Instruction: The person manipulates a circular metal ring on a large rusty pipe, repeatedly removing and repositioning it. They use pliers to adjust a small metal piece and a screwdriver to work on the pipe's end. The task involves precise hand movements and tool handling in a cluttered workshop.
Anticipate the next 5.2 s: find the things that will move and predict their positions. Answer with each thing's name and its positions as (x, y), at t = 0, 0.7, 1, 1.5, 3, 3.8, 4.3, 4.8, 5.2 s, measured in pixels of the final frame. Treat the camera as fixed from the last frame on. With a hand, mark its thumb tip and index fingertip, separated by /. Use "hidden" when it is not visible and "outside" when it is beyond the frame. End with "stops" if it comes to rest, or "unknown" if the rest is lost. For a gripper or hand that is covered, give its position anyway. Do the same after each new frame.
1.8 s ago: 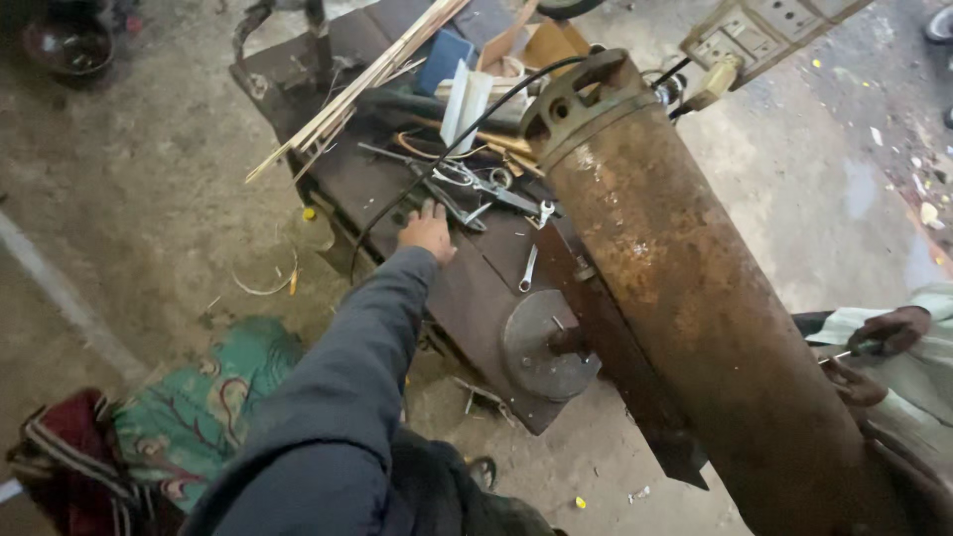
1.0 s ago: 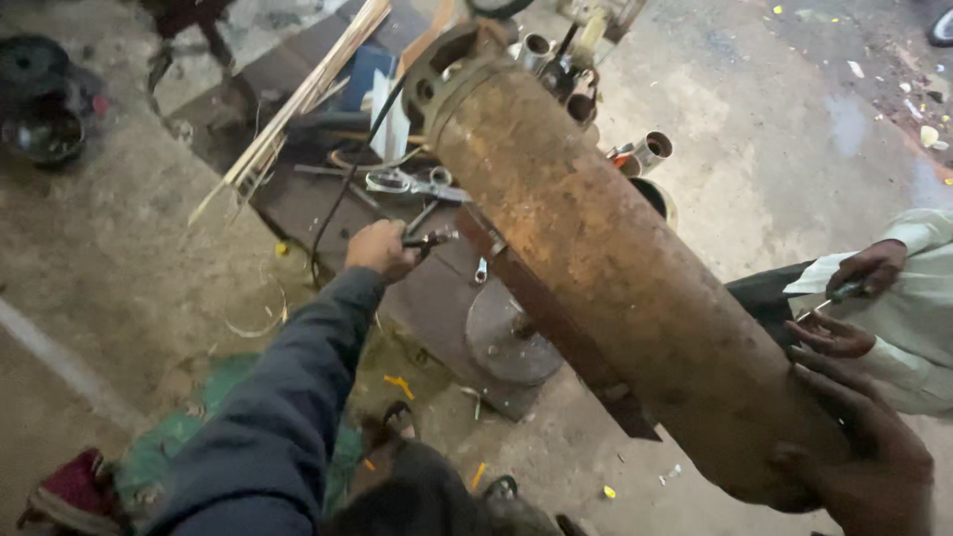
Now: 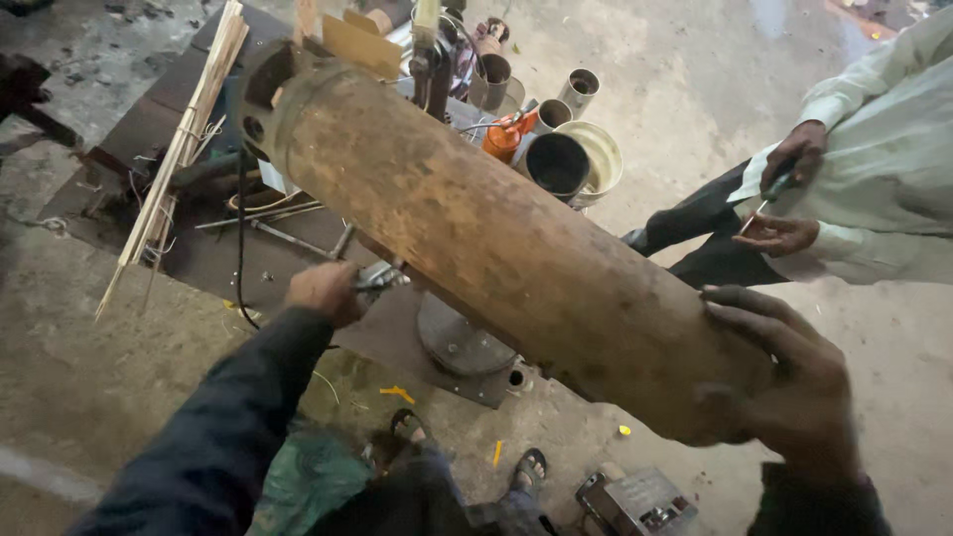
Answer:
dark-handled pliers: (369, 280) outside outside outside outside outside outside outside (627, 464)
large steel scissors: (378, 277) (577, 514) (652, 535) (629, 528) (598, 501) (567, 485) (553, 485) (559, 504) (667, 398)
left hand: (366, 291)/(361, 275) outside/(571, 490) outside/(658, 521) outside/(642, 512) (644, 452)/(669, 413) (596, 451)/(624, 424) (587, 458)/(615, 427) (598, 469)/(607, 438) (617, 448)/(615, 433)
right hand: (693, 389)/(715, 307) outside/(638, 520) outside outside outside/(624, 504) outside/(599, 509) outside/(571, 500) outside/(579, 517) (605, 472)/(661, 437)

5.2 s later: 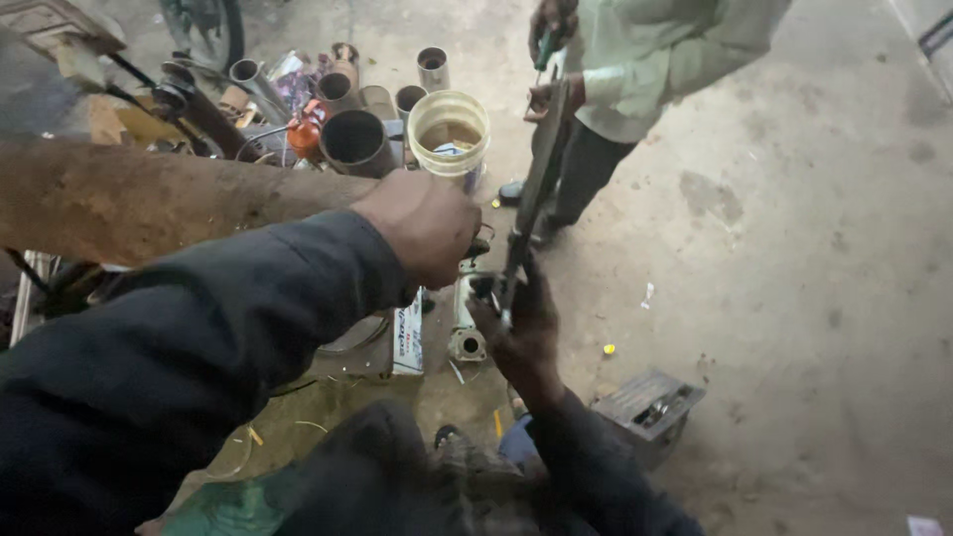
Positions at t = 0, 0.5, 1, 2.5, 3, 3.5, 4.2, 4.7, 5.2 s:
dark-handled pliers: (494, 286) (469, 228) (466, 199) outside (282, 524) (441, 430) (559, 429) (585, 415) (579, 408)
large steel scissors: (532, 208) (454, 160) (453, 136) (308, 325) (326, 361) stops
small metal snap ring: hidden hidden hidden outside (226, 488) (315, 447) (505, 418) (552, 395) (547, 382)
left hand: (443, 259)/(440, 246) (431, 247)/(426, 229) (415, 220)/(408, 204) (179, 510)/(191, 500) (260, 471)/(264, 462) (307, 460)/(315, 446) (502, 432)/(500, 404) (550, 403)/(546, 390) (543, 389)/(541, 375)
right hand: (471, 305)/(522, 241) (434, 235)/(445, 163) (450, 221)/(458, 142) (257, 394)/(249, 371) outside/(278, 512) (438, 462)/(432, 446) (557, 454)/(566, 445) (581, 440)/(597, 440) (573, 430)/(591, 432)

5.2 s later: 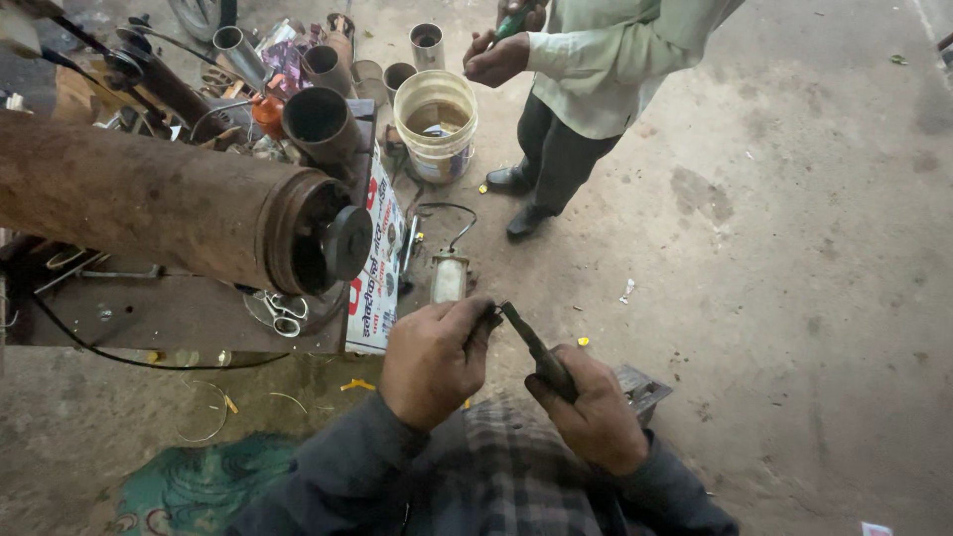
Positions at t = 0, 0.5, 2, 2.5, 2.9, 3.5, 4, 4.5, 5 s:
dark-handled pliers: (542, 356) (547, 352) (515, 365) (511, 380) (506, 384) (479, 402) (454, 456) outside outside
small metal snap ring: (496, 313) (486, 308) (460, 331) (460, 345) (449, 358) (417, 400) (355, 478) outside outside
left hand: (491, 321)/(490, 303) (479, 321)/(489, 307) (437, 347)/(452, 313) (438, 366)/(453, 336) (440, 366)/(442, 350) (402, 404)/(420, 402) (283, 453)/(294, 444) outside/(304, 531) outside
right hand: (532, 382)/(554, 386) (543, 383)/(540, 367) (507, 390)/(528, 375) (502, 407)/(523, 399) (499, 414)/(518, 402) (484, 427)/(489, 408) (466, 487)/(470, 467) outside outside

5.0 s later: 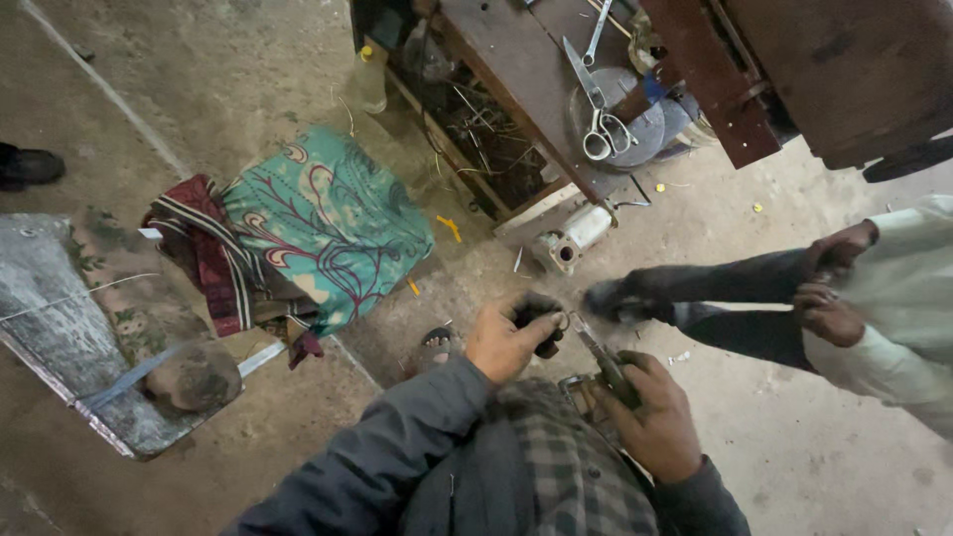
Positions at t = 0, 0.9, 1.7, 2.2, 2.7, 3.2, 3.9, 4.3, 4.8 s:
dark-handled pliers: (608, 366) (584, 465) (542, 474) (564, 469) outside outside outside (846, 432) (888, 359)
small metal snap ring: (567, 320) (490, 317) (494, 445) (527, 436) (677, 506) outside (802, 508) (849, 387) (890, 310)
left hand: (557, 318)/(561, 310) (513, 306)/(508, 284) (487, 454)/(492, 422) (517, 446)/(526, 420) (664, 513)/(673, 495) outside (780, 508)/(810, 498) (831, 390)/(853, 380) (891, 319)/(886, 318)
right hand: (596, 391)/(605, 372) (585, 496)/(590, 473) (542, 515)/(553, 485) (553, 500)/(573, 488) outside outside outside (836, 449)/(842, 453) (877, 374)/(883, 386)

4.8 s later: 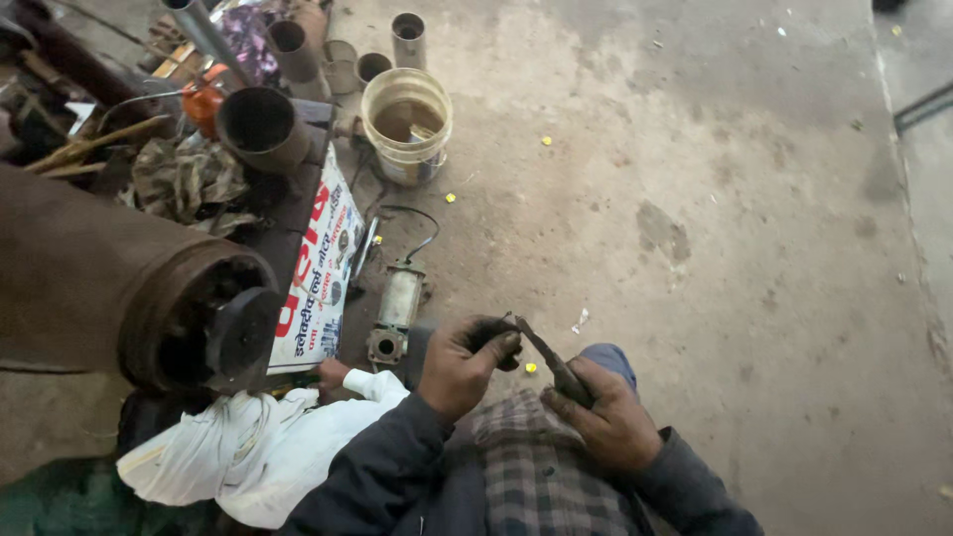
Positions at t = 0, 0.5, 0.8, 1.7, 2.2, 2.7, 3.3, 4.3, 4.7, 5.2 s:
dark-handled pliers: (555, 366) (545, 275) (573, 188) (579, 155) (573, 167) (562, 174) (555, 182) (500, 205) (481, 247) (490, 263)
small metal snap ring: (509, 323) (507, 266) (547, 178) (534, 130) (523, 168) (524, 161) (516, 175) (461, 237) (456, 284) (464, 307)
left hand: (511, 337)/(516, 330) (497, 268)/(513, 281) (542, 186)/(551, 207) (549, 152)/(545, 104) (526, 153)/(502, 123) (504, 161)/(510, 158) (504, 164)/(507, 160) (473, 252)/(472, 242) (460, 315)/(454, 295) (467, 325)/(457, 303)
right hand: (550, 397)/(570, 401) (558, 297)/(533, 265) (589, 206)/(558, 173) (602, 174)/(572, 176) (589, 185)/(576, 183) (577, 193)/(554, 171) (571, 197)/(563, 177) (519, 218)/(496, 203) (489, 248)/(472, 240) (505, 253)/(484, 245)

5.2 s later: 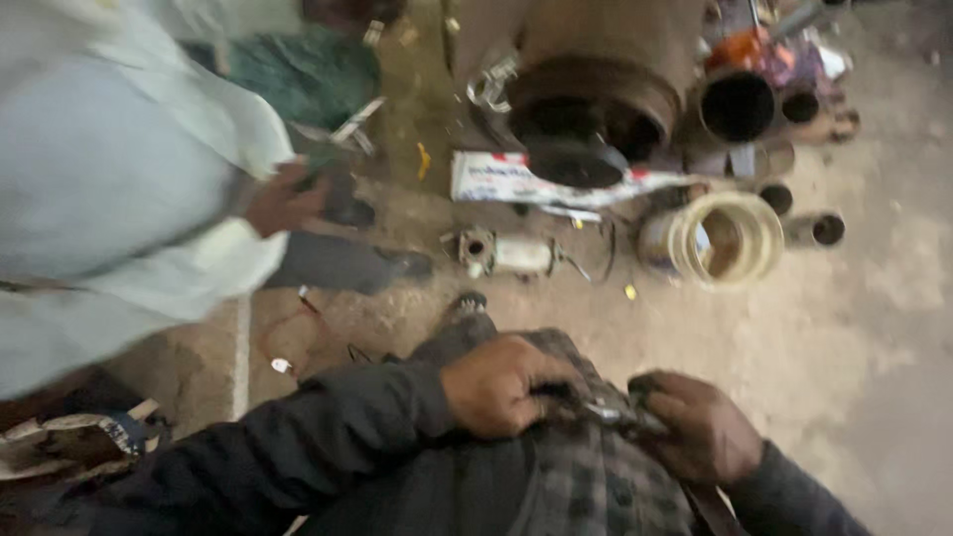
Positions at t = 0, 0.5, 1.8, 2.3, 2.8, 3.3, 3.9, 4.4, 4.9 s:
dark-handled pliers: (622, 415) (627, 405) (611, 434) (611, 417) (601, 361) (497, 323) (485, 317) (387, 318) (293, 308)
small metal snap ring: (575, 396) (590, 376) (571, 416) (571, 406) (554, 328) (473, 264) (463, 264) (400, 265) (324, 270)
left hand: (565, 415)/(588, 399) (594, 398)/(600, 361) (571, 430)/(566, 405) (575, 424)/(573, 405) (544, 331)/(555, 318) (463, 267)/(475, 256) (448, 258)/(455, 268) (372, 259)/(427, 234) (301, 250)/(352, 267)
right hand: (638, 433)/(644, 408) (634, 434)/(643, 408) (635, 459)/(635, 436) (632, 439)/(634, 421) (593, 384)/(604, 357) (483, 338)/(503, 334) (470, 328)/(490, 324) (356, 326)/(379, 302) (255, 303)/(272, 293)

